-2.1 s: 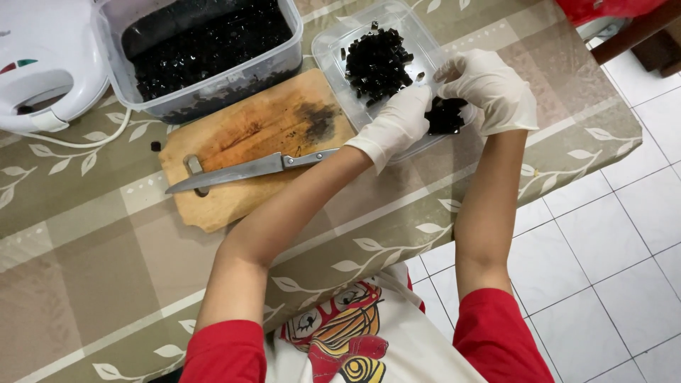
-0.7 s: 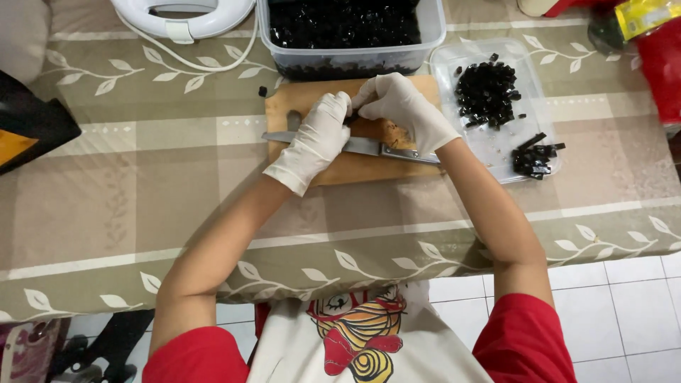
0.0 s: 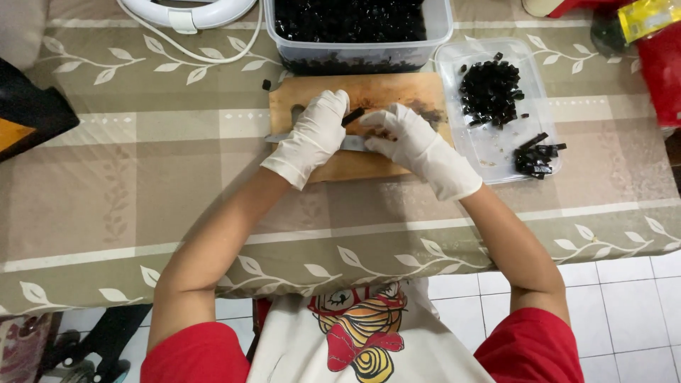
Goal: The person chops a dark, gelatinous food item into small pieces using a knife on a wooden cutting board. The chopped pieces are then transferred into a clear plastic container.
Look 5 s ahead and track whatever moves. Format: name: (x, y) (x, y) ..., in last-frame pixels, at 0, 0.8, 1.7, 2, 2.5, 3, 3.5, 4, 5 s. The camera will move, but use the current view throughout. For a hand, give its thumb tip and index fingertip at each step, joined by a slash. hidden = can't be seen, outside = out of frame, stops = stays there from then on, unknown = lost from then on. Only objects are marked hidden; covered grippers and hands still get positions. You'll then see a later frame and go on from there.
steel kitchen knife: (354, 144) (364, 131) (388, 132) (388, 133) (380, 129) (392, 138) (383, 140) (384, 142) (371, 139)
left hand: (342, 127)/(343, 112) (341, 72)/(341, 50) (358, 117)/(352, 108) (360, 119)/(353, 109) (359, 119)/(353, 110) (354, 123)/(348, 113) (354, 122)/(348, 113) (350, 127)/(343, 118) (349, 126)/(342, 117)
right hand: (368, 148)/(363, 122) (394, 150)/(380, 136) (414, 166)/(405, 142) (412, 165)/(403, 142) (403, 158)/(395, 135) (418, 171)/(406, 149) (408, 173)/(399, 151) (409, 177)/(400, 155) (395, 169)/(385, 146)

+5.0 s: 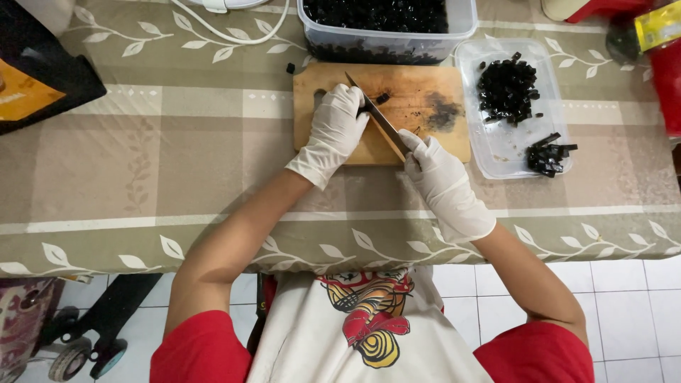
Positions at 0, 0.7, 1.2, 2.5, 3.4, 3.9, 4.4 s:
steel kitchen knife: (387, 127) (396, 137) (382, 130) (380, 129) (373, 129) stops
left hand: (366, 114)/(360, 104) (361, 114)/(354, 106) (360, 113)/(352, 105) (359, 114)/(353, 94) (362, 97)/(363, 97) (369, 111)/(366, 95) (371, 114)/(367, 95)
right hand: (410, 157)/(402, 134) (419, 169)/(412, 147) (408, 163)/(400, 141) (411, 136)/(381, 122) (385, 123)/(376, 98) (374, 115)/(368, 86) (371, 109)/(367, 84)

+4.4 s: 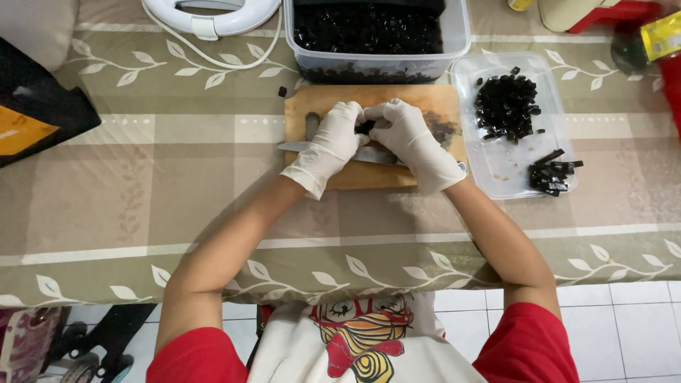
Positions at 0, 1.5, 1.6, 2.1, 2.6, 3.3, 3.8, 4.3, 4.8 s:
black jelly strip: (365, 127) (518, 96) (529, 98) (534, 101) (533, 103) hidden hidden hidden hidden
black jelly strip: hidden hidden hidden hidden hidden (558, 155) (561, 152) (554, 143) (545, 131)
left hand: (368, 139)/(364, 121) (525, 75)/(515, 81) (536, 81)/(526, 87) (511, 101)/(536, 90) (521, 94)/(540, 87) (541, 159)/(548, 153) (547, 158)/(552, 144) (544, 149)/(551, 138) (535, 136)/(541, 125)
right hand: (368, 136)/(363, 111) (523, 106)/(524, 82) (531, 109)/(535, 86) (545, 93)/(542, 80) (540, 93)/(547, 79) (569, 160)/(578, 145) (578, 158)/(570, 144) (575, 155)/(565, 143) (565, 111)/(553, 112)

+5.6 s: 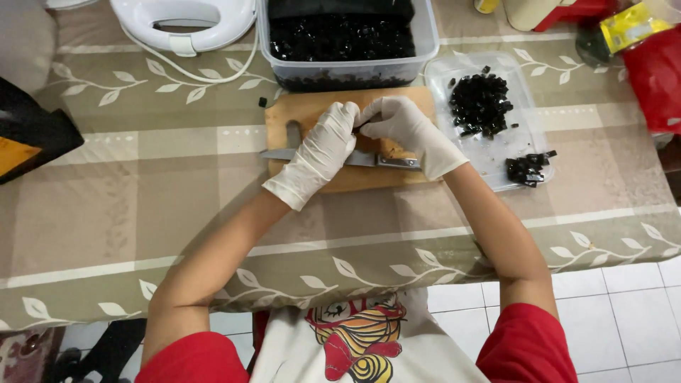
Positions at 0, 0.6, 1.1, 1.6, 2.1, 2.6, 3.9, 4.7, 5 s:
steel kitchen knife: (351, 159) (351, 159) (351, 159) (353, 157) (352, 153) (377, 135) (376, 146) (383, 153) (376, 157)
black jelly strip: (356, 128) (347, 134) (346, 133) (345, 133) (342, 135) (342, 135) (350, 130) stops
left hand: (353, 134)/(355, 116) (338, 140)/(340, 121) (336, 144)/(336, 131) (337, 132)/(331, 122) (340, 126)/(332, 114) (342, 115)/(335, 102) (353, 134)/(345, 127) (346, 138)/(338, 130) (347, 137)/(340, 130)
right hand: (361, 132)/(357, 118) (349, 137)/(344, 125) (369, 131)/(362, 121) (362, 172)/(353, 147) (371, 159)/(356, 146) (403, 159)/(388, 148) (394, 172)/(395, 165) (395, 180)/(398, 172) (391, 187)/(393, 177)

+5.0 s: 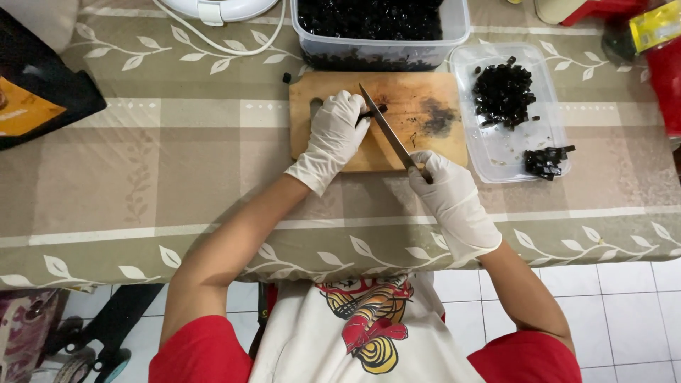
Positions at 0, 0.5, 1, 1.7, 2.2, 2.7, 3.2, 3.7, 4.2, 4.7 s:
steel kitchen knife: (396, 141) (388, 135) (395, 142) (385, 138) (392, 145) (383, 143) (382, 143) (379, 148) (374, 141) (387, 134)
left hand: (367, 120)/(361, 111) (366, 119)/(361, 112) (362, 123)/(356, 114) (362, 121)/(356, 113) (353, 126)/(348, 120) (354, 126)/(347, 119) (353, 125)/(347, 119) (352, 125)/(347, 119) (353, 125)/(347, 119) (351, 113)/(342, 105)
right hand: (410, 172)/(412, 162) (401, 164)/(402, 153) (411, 172)/(412, 163) (399, 166)/(399, 154) (408, 174)/(410, 162) (399, 173)/(401, 161) (399, 173)/(399, 161) (394, 180)/(397, 167) (388, 168)/(388, 156) (406, 162)/(406, 151)

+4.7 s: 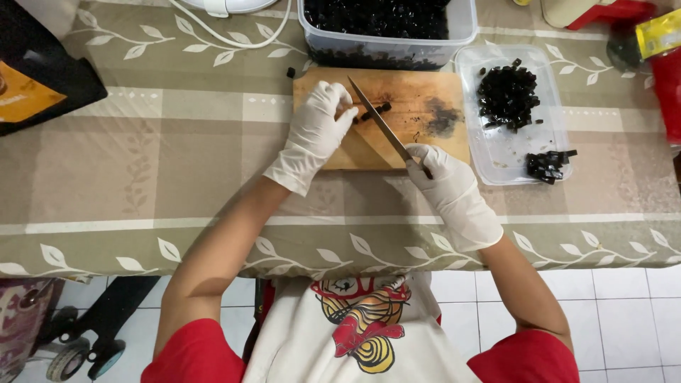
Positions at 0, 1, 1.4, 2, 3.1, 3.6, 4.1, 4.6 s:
black jelly strip: (371, 113) (373, 112) (373, 114) (374, 111) (375, 106) (377, 103) (444, 75) (532, 81)
left hand: (356, 112)/(347, 104) (360, 119)/(362, 105) (366, 123)/(365, 106) (369, 117)/(369, 104) (376, 118)/(371, 101) (379, 116)/(374, 97) (436, 89)/(442, 68) (526, 86)/(530, 75)
right hand: (409, 163)/(410, 152) (388, 139)/(382, 124) (382, 144)/(382, 128) (384, 134)/(384, 120) (378, 119)/(373, 93) (382, 112)/(379, 85) (456, 80)/(456, 58) (541, 89)/(542, 66)

